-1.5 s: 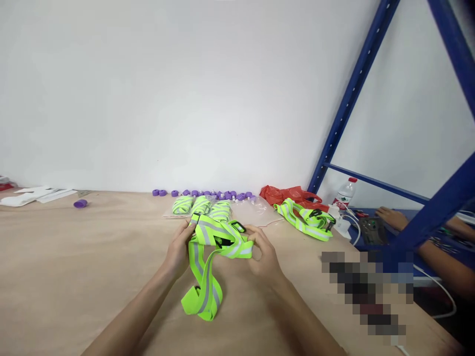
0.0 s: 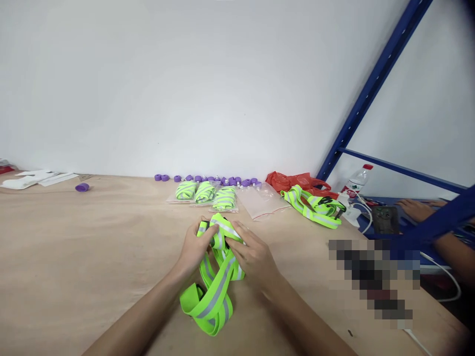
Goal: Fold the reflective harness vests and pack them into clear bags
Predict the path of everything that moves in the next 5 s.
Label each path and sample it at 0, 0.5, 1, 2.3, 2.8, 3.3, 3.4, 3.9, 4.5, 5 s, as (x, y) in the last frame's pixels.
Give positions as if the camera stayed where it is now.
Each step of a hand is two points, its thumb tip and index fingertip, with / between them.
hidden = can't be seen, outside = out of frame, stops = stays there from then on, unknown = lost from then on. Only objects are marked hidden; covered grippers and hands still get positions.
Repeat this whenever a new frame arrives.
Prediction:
neon reflective harness vest: (216, 269) (217, 269) (219, 271) (217, 259) (244, 292) (334, 153) (338, 158) (312, 202) (319, 206) (319, 206)
neon reflective harness vest: (224, 199) (224, 199) (224, 199) (224, 199) (224, 199) (224, 199) (224, 199) (224, 199) (228, 203) (227, 254)
clear zip bag: (224, 201) (224, 201) (224, 201) (224, 201) (224, 201) (224, 201) (224, 201) (224, 201) (228, 203) (226, 256)
left hand: (221, 222)/(213, 229) (219, 224)/(215, 221) (223, 223)/(219, 221) (209, 215)/(211, 212) (233, 238)/(239, 234) (231, 240)/(241, 228) (223, 227)/(232, 214) (225, 202)/(229, 201) (211, 193)/(211, 200) (232, 223)/(227, 230)
right hand: (233, 243)/(221, 242) (232, 241)/(226, 231) (241, 239)/(232, 234) (245, 239)/(241, 238) (246, 231)/(234, 233) (352, 116)/(357, 112) (358, 123)/(367, 115) (291, 193)/(291, 185) (250, 216)/(248, 204) (238, 227)/(249, 227)

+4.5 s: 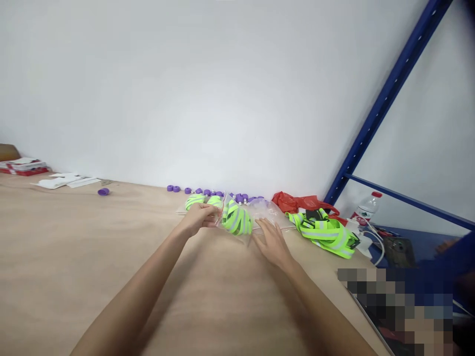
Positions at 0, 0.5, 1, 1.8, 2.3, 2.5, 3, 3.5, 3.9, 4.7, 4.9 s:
neon reflective harness vest: (236, 219) (234, 266) (236, 275) (240, 245) (253, 239) (258, 250) (255, 254) (254, 254) (246, 245) (242, 271) (243, 276)
clear zip bag: (236, 219) (231, 267) (237, 276) (235, 245) (233, 234) (214, 211) (243, 213) stops
left hand: (221, 207)/(220, 215) (240, 238)/(234, 244) (233, 294)/(240, 251) (213, 241)/(221, 239) (222, 233)/(220, 240) (207, 195)/(204, 200) (250, 193)/(244, 190) (251, 265)/(246, 246) (227, 243)/(229, 232) (232, 260)/(240, 252) (234, 262)/(243, 255)
right hand: (255, 234)/(253, 222) (245, 241)/(255, 243) (255, 291)/(236, 254) (248, 253)/(243, 253) (270, 244)/(265, 247) (275, 245)/(268, 245) (274, 247)/(265, 245) (269, 240)/(260, 241) (286, 237)/(282, 252) (255, 276)/(249, 265) (256, 281)/(255, 269)

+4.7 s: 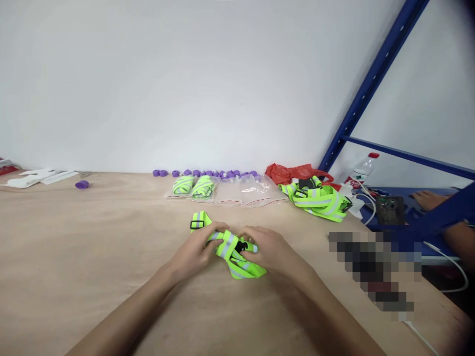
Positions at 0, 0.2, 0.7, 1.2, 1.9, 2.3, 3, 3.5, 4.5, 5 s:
neon reflective harness vest: (232, 248) (233, 252) (230, 239) (228, 240) (227, 240) (227, 243) (228, 243) (227, 237) (225, 224) (247, 231)
left hand: (220, 239)/(229, 230) (222, 241)/(231, 233) (218, 225)/(218, 223) (220, 226)/(218, 224) (221, 226)/(219, 225) (222, 231)/(220, 235) (221, 229)/(220, 233) (212, 219)/(211, 224) (191, 206)/(188, 206) (235, 249)/(230, 213)
right hand: (245, 251)/(239, 240) (247, 254)/(246, 244) (243, 239)/(237, 235) (242, 240)/(231, 236) (237, 246)/(232, 231) (235, 249)/(232, 236) (244, 243)/(235, 236) (245, 234)/(240, 224) (255, 216)/(253, 212) (261, 213)/(263, 208)

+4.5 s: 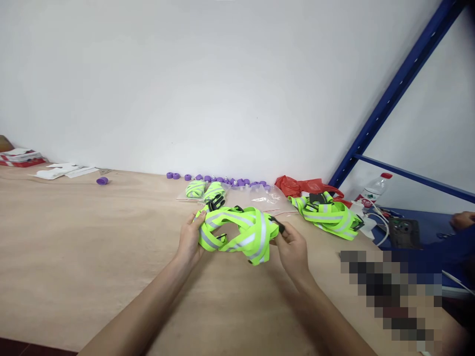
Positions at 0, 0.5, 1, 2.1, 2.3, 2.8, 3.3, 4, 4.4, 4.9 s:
neon reflective harness vest: (239, 231) (262, 239) (241, 240) (361, 147) (311, 196) (298, 203) stops
neon reflective harness vest: (215, 192) (215, 192) (215, 192) (215, 192) (215, 192) (217, 192) (224, 174) (235, 251) (243, 244) (242, 238)
clear zip bag: (215, 193) (215, 193) (215, 193) (215, 193) (215, 193) (217, 194) (223, 172) (238, 251) (248, 242) (241, 238)
left hand: (209, 210)/(205, 211) (251, 256)/(244, 221) (231, 232)/(228, 221) (210, 213)/(217, 199) (209, 205)/(216, 200) (210, 205)/(209, 205) (222, 158)/(215, 166) (248, 221)/(233, 230) (238, 264)/(244, 231) (223, 241)/(229, 218)
right hand: (270, 226)/(266, 222) (276, 224)/(277, 219) (298, 218)/(298, 214) (338, 161)/(373, 135) (324, 193)/(331, 181) (333, 229)/(326, 221) (291, 234)/(287, 230) (257, 235)/(256, 240) (258, 241)/(259, 239) (251, 245)/(247, 234)

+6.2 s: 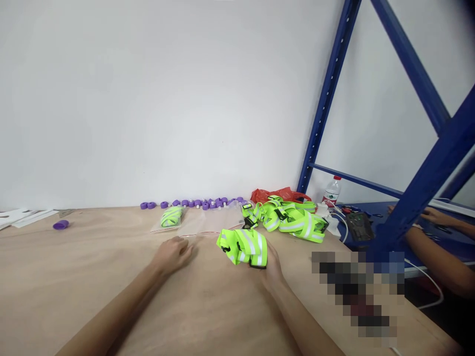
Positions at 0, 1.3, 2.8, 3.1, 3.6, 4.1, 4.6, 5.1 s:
neon reflective harness vest: (243, 247) (210, 260) (225, 259) (220, 262) (210, 287) (210, 283) (211, 291) (209, 287)
left hand: (193, 245)/(181, 253) (199, 254)/(200, 243) (192, 257)/(191, 266) (209, 264)/(211, 245) (206, 283)/(216, 272) (208, 261)/(213, 260) (214, 273)/(214, 265) (209, 261)/(209, 268)
right hand: (257, 239)/(252, 234) (231, 255)/(231, 255) (252, 236)/(255, 243) (241, 245)/(244, 251) (241, 245)/(245, 253) (224, 259)/(230, 260) (215, 280)/(222, 275) (226, 263)/(218, 266)

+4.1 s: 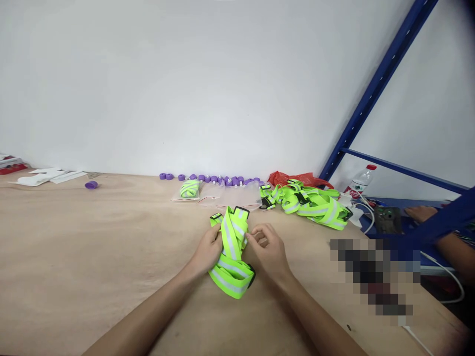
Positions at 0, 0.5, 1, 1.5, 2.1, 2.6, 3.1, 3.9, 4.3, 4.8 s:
neon reflective harness vest: (232, 251) (234, 258) (233, 254) (235, 252) (242, 250) (240, 254) (231, 247) (252, 245) (238, 237) (232, 241)
left hand: (231, 231)/(235, 232) (237, 243)/(237, 236) (233, 231)/(232, 238) (234, 234)/(228, 221) (241, 243)/(235, 233) (240, 249)/(236, 241) (220, 227)/(215, 222) (244, 272)/(245, 223) (228, 224)/(228, 222) (229, 234)/(227, 219)
right hand: (247, 232)/(252, 234) (236, 249)/(244, 246) (249, 236)/(240, 238) (241, 241)/(239, 226) (246, 238)/(244, 226) (245, 239)/(239, 225) (245, 240)/(246, 237) (261, 186)/(263, 187) (254, 210)/(251, 201) (228, 240)/(227, 231)

